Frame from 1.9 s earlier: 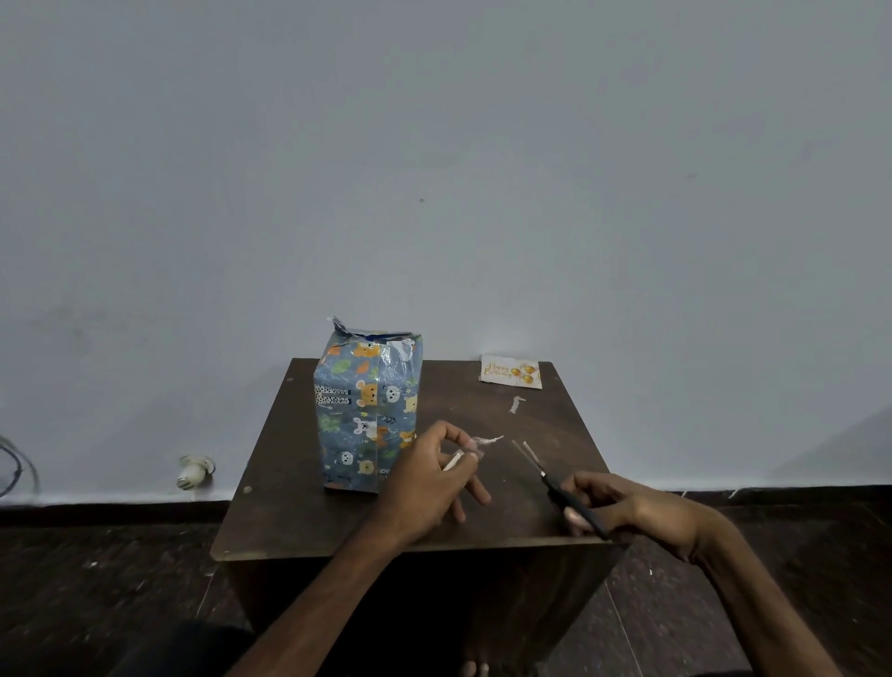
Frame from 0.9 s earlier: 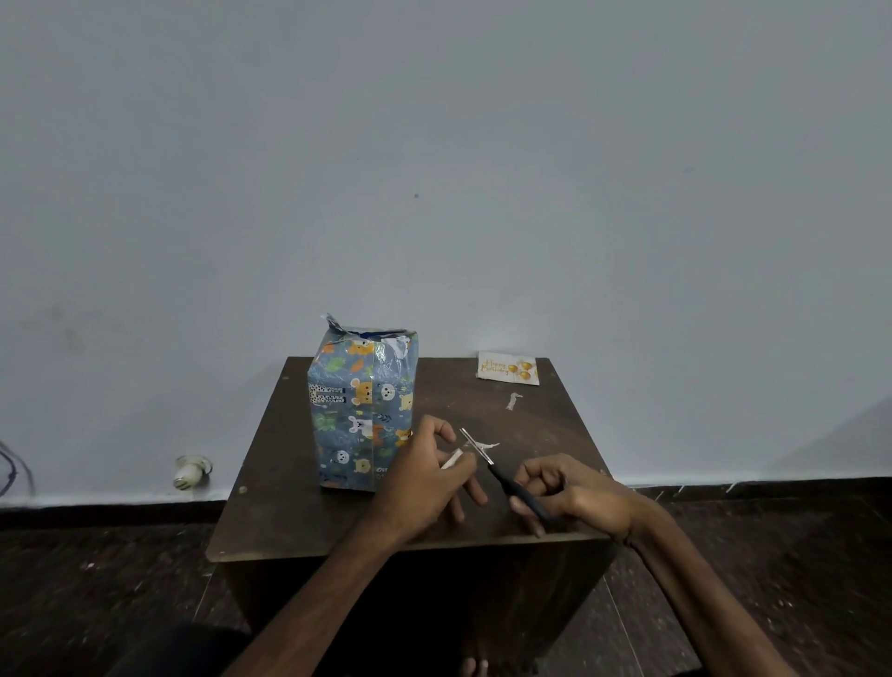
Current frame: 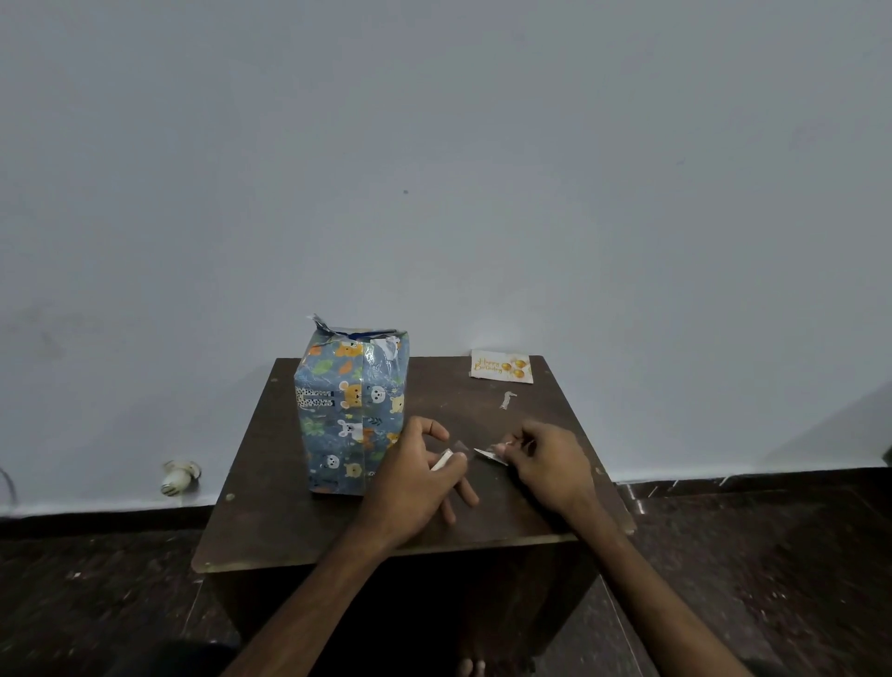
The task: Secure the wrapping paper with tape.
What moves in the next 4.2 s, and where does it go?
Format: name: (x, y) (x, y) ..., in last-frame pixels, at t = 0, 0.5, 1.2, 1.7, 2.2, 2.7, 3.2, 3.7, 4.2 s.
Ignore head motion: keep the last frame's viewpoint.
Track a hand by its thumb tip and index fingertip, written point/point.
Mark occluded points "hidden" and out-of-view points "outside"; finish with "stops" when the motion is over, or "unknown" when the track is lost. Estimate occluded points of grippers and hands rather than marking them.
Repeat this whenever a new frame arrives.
red and black scissors: (496, 458) (496, 458) (496, 458) hidden hidden hidden (523, 468) (518, 492) (489, 482)
roll of clear tape: (440, 461) (441, 461) (438, 463) (441, 466) (453, 477) (454, 475) (444, 464) stops
crumpled tape scrap: (507, 441) (515, 387) (506, 408) stops
left hand: (461, 450)/(446, 438) (459, 447)/(446, 435) (455, 453)/(443, 439) (464, 454)/(448, 442) (479, 464)/(477, 463) (475, 461)/(469, 473) (465, 450)/(463, 465) (455, 443)/(462, 445) (456, 445)/(470, 445)
right hand: (496, 445)/(507, 453) (516, 386)/(520, 390) (518, 413)/(526, 422) (466, 455)/(465, 461) (481, 453)/(479, 462) (492, 449)/(482, 451) (540, 469)/(543, 458) (548, 525)/(531, 512) (510, 507)/(498, 501)

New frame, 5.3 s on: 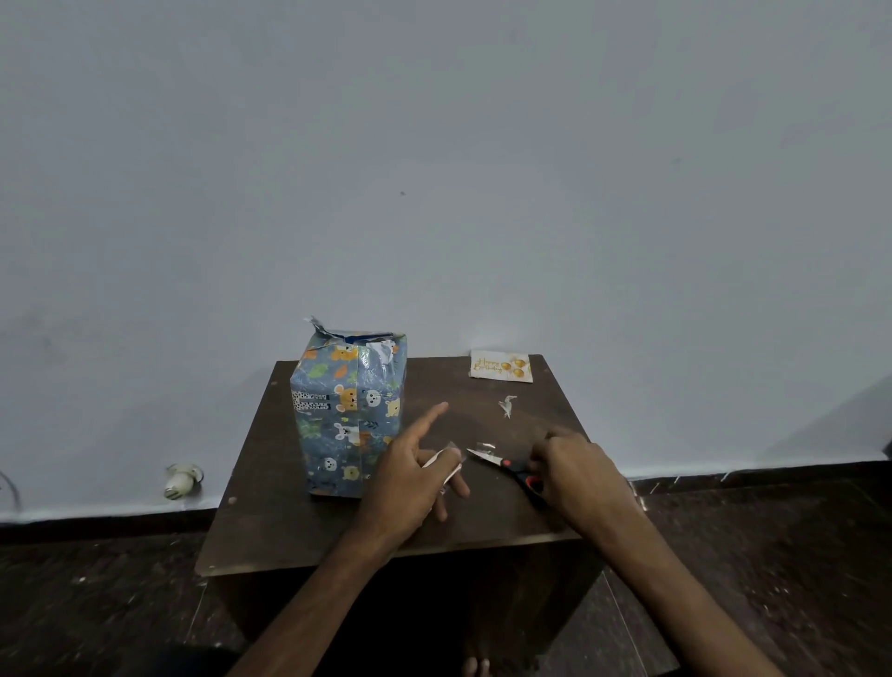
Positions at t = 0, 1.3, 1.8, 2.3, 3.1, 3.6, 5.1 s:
red and black scissors: (514, 469) (493, 467) stops
roll of clear tape: (442, 465) (479, 438) (554, 400) (542, 423) stops
small strip of clear tape: (485, 445) (485, 445) (485, 445) (485, 445) (477, 449) (483, 440) (370, 356)
left hand: (457, 446)/(448, 394) (452, 395)/(451, 383) (376, 337)/(380, 293) (338, 372)/(319, 341) (358, 365)/(341, 367) (362, 372)/(356, 366) (365, 367)/(359, 366)
right hand: (523, 464)/(535, 463) (482, 471)/(481, 419) (568, 424)/(566, 420) (485, 456)/(506, 462) (474, 446)/(486, 454) (488, 433)/(490, 441) (379, 361)/(377, 360)

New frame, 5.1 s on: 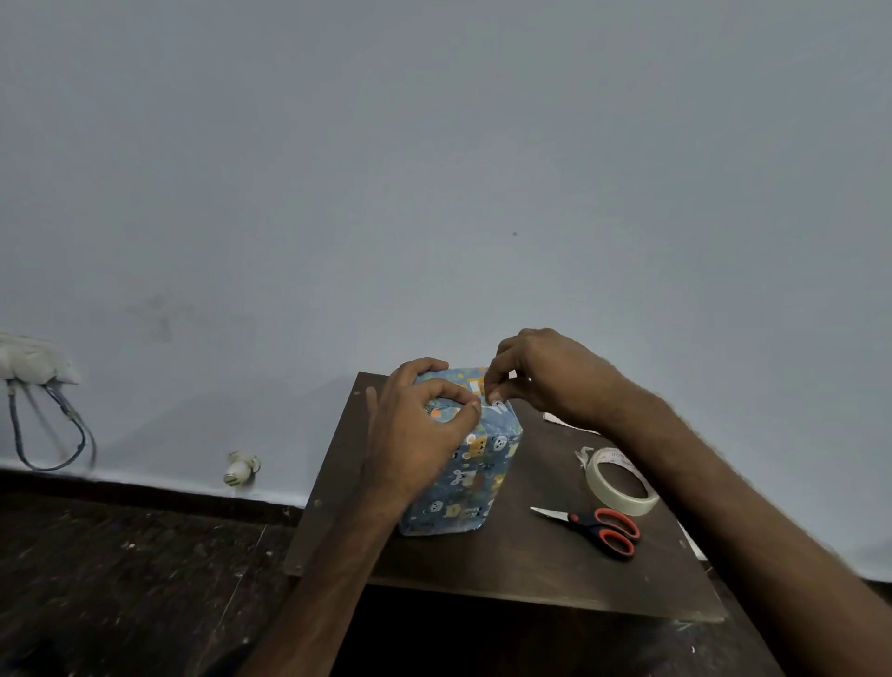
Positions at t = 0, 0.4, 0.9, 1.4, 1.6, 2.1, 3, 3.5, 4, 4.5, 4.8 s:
roll of clear tape: (622, 480) (622, 480) (622, 480) (622, 480) (622, 480) (622, 480) (642, 474) (593, 485) (581, 497) (563, 523) (562, 531)
left hand: (477, 398)/(468, 395) (480, 399)/(473, 401) (472, 398)/(466, 392) (474, 394)/(441, 356) (478, 400)/(440, 365) (486, 412)/(438, 356) (607, 471)/(617, 445) (595, 500)/(606, 490) (620, 515)/(602, 508) (576, 542)/(566, 501) (585, 542)/(583, 517)
right hand: (488, 394)/(484, 392) (492, 396)/(488, 397) (508, 405)/(482, 388) (501, 408)/(485, 373) (507, 426)/(498, 383) (515, 440)/(515, 380) (644, 492)/(631, 485) (623, 508)/(624, 495) (610, 506)/(601, 490) (599, 518)/(600, 528) (589, 518)/(591, 531)

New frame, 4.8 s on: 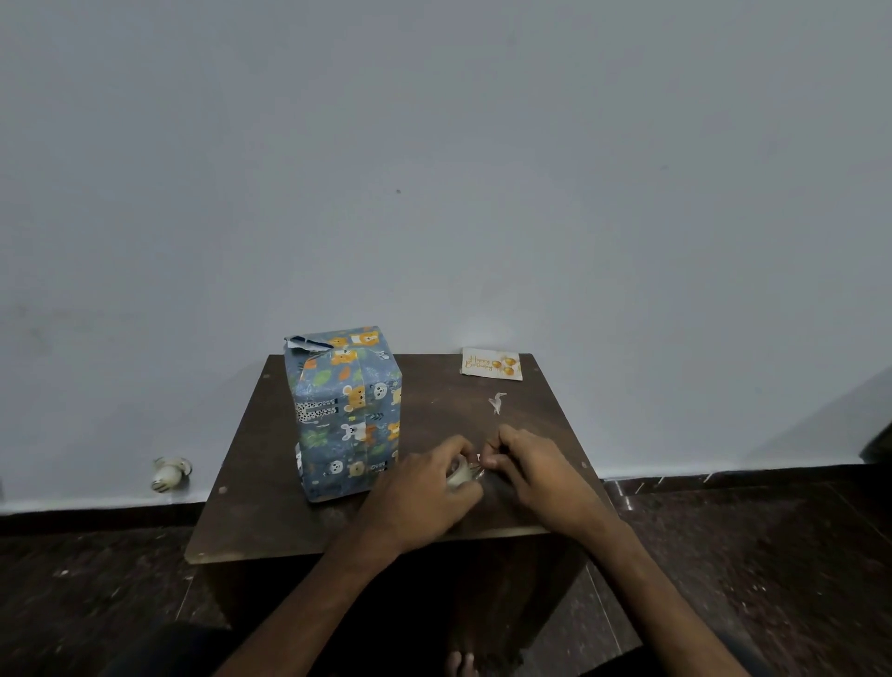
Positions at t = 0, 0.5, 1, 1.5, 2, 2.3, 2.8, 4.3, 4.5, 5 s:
red and black scissors: (494, 463) (494, 463) (494, 463) (494, 463) (494, 458) (512, 429) (483, 478) (499, 460) (498, 460) hidden
roll of clear tape: (460, 472) (449, 470) (454, 470) (442, 467) (428, 459) (429, 458) (425, 451) (435, 454) (436, 454) (442, 473)
small strip of clear tape: hidden hidden hidden hidden (456, 442) (457, 441) (451, 430) (477, 440) hidden hidden
left hand: (480, 477)/(480, 456) (466, 465)/(462, 470) (471, 467)/(459, 471) (460, 451)/(460, 467) (449, 444)/(451, 459) (447, 443)/(451, 457) (443, 436)/(441, 441) (447, 433)/(432, 434) (445, 434)/(431, 434) (459, 438)/(442, 431)
right hand: (486, 455)/(485, 467) (473, 460)/(468, 455) (477, 452)/(473, 461) (503, 430)/(493, 434) (512, 457)/(514, 445) (511, 469)/(511, 454) (493, 511)/(494, 500) (513, 470)/(516, 466) (496, 441)/(499, 444) (459, 447)/(456, 453)

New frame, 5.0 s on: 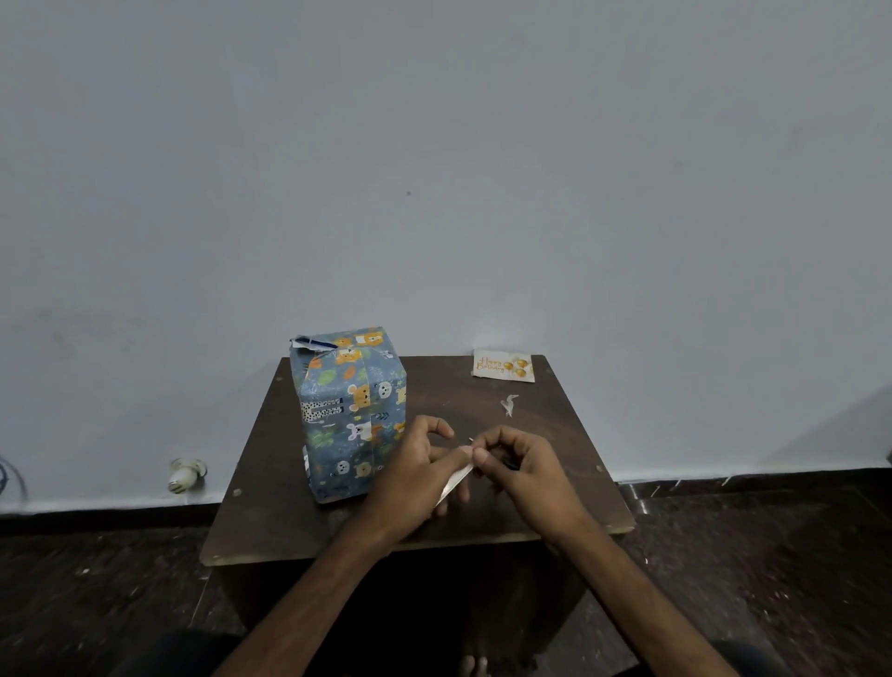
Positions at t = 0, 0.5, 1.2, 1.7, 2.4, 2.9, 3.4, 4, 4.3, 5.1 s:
box wrapped in blue cartoon paper: (350, 412) (350, 412) (350, 412) (339, 413) (341, 414) (333, 418) (329, 419) (341, 423) (340, 419) (331, 424)
roll of clear tape: (454, 477) (452, 469) (554, 429) stops
small strip of clear tape: hidden hidden hidden hidden (488, 433) (350, 362) (346, 360) (342, 358) (339, 357) hidden
left hand: (471, 442)/(454, 434) (458, 419)/(445, 419) (335, 331)/(305, 278) (334, 381)/(319, 341) (336, 389)/(320, 361) (332, 390)/(315, 368) (335, 391)/(319, 371) (339, 385)/(316, 364) (342, 380)/(312, 363) (338, 365)/(293, 349)
right hand: (472, 451)/(468, 457) (495, 436)/(481, 436) (559, 453)/(547, 437) (489, 447)/(510, 458) (490, 427)/(499, 443) (355, 362)/(351, 367) (374, 381)/(361, 368) (322, 340)/(318, 352) (336, 342)/(325, 336) (326, 359)/(317, 365)

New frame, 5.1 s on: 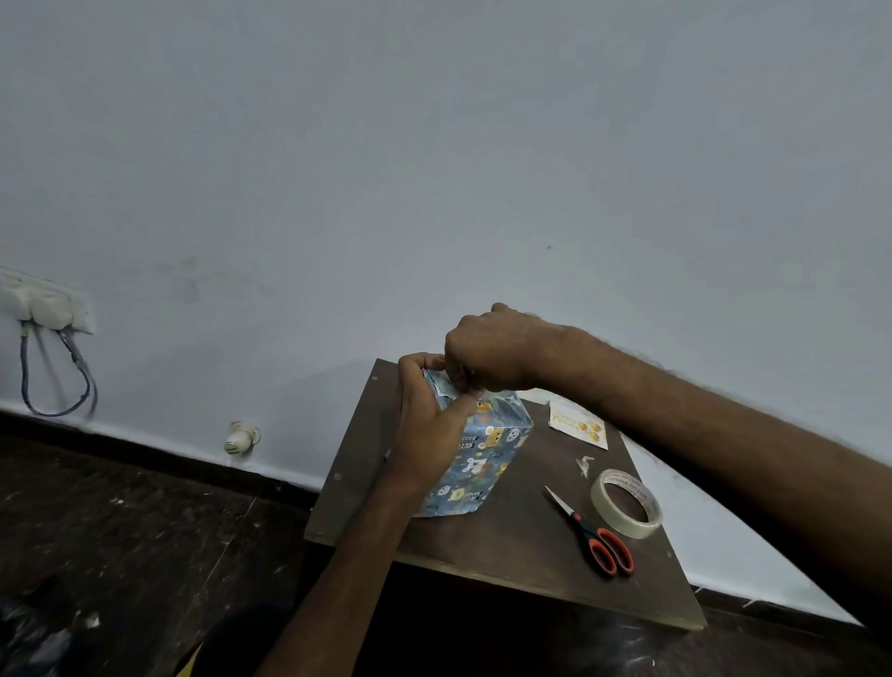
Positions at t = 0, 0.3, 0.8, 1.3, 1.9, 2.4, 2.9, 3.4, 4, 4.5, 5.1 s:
box wrapped in blue cartoon paper: (472, 444) (474, 441) (473, 438) (467, 437) (470, 437) (499, 400) (505, 427) (500, 432) stops
roll of clear tape: (626, 504) (626, 504) (626, 504) (626, 504) (626, 504) (626, 504) (626, 504) (626, 504) (620, 479) (567, 526) (571, 549)
left hand: (484, 391)/(448, 365) (481, 384)/(442, 360) (470, 397)/(438, 367) (474, 403)/(441, 368) (486, 410)/(451, 363) (506, 450)/(474, 353) (514, 498)/(515, 430) (452, 471)/(481, 467) (472, 437)/(492, 423) (570, 532)/(578, 534) (582, 553)/(583, 554)
right hand: (474, 382)/(461, 385) (473, 382)/(459, 388) (498, 374)/(469, 395) (496, 410)/(459, 401) (492, 419)/(475, 381) (552, 472)/(571, 421) (519, 480)/(547, 438) (507, 493)/(530, 451) (618, 496)/(615, 482) (573, 558)/(561, 561) (600, 524)/(601, 523)

